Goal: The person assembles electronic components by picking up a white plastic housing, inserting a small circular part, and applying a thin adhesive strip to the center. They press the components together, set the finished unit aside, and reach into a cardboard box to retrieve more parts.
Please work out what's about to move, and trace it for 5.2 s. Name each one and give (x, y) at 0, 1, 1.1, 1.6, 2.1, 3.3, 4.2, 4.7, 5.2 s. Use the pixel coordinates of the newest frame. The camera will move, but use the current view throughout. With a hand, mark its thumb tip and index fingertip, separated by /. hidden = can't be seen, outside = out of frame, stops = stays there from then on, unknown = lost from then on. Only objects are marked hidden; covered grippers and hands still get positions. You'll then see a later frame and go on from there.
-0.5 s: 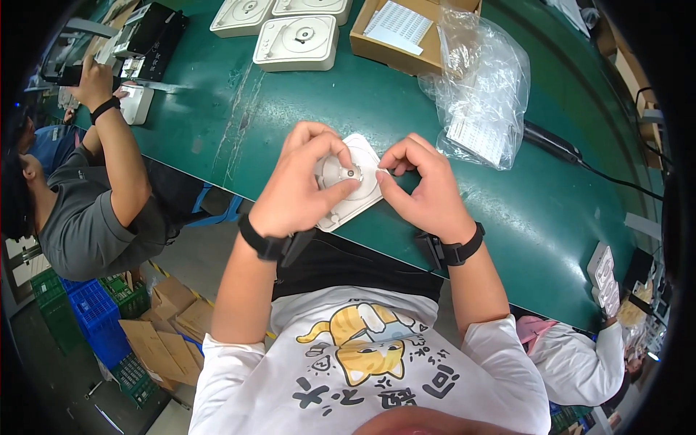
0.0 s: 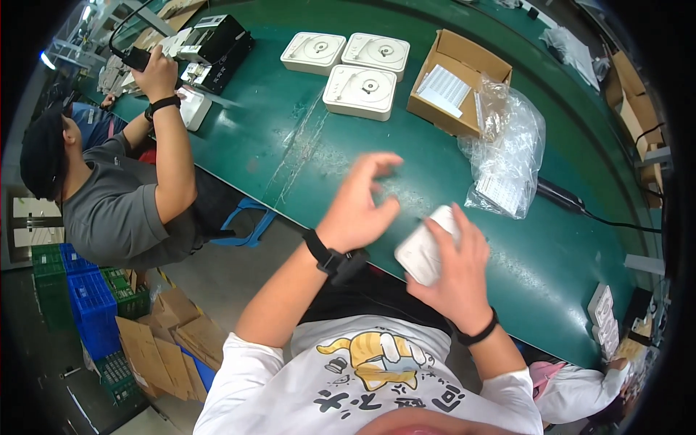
white plastic housing: (428, 246) hidden hidden hidden (560, 272) stops
white plastic housing: (360, 91) (365, 168) (368, 168) (369, 170) (363, 162) (380, 158) (380, 156) (379, 155) (373, 155)
left hand: (397, 202)/(394, 160) (372, 206)/(362, 155) (373, 205)/(367, 157) (374, 206)/(369, 158) (367, 179)/(357, 162) (388, 169)/(383, 166) (389, 171)/(385, 168) (388, 169)/(380, 164) (382, 170)/(376, 165)
right hand: (416, 275)/(432, 220) (477, 95)/(477, 94) (476, 96)/(477, 94) (477, 89)/(478, 85) (387, 167)/(389, 163) (411, 169)/(413, 167) (413, 170)/(415, 166) (409, 170)/(409, 165) (402, 172)/(404, 166)

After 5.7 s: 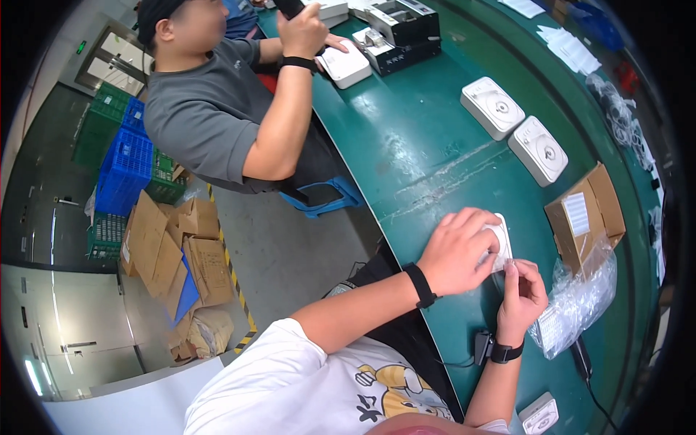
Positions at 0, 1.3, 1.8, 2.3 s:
white plastic housing: (495, 243) (489, 252) stops

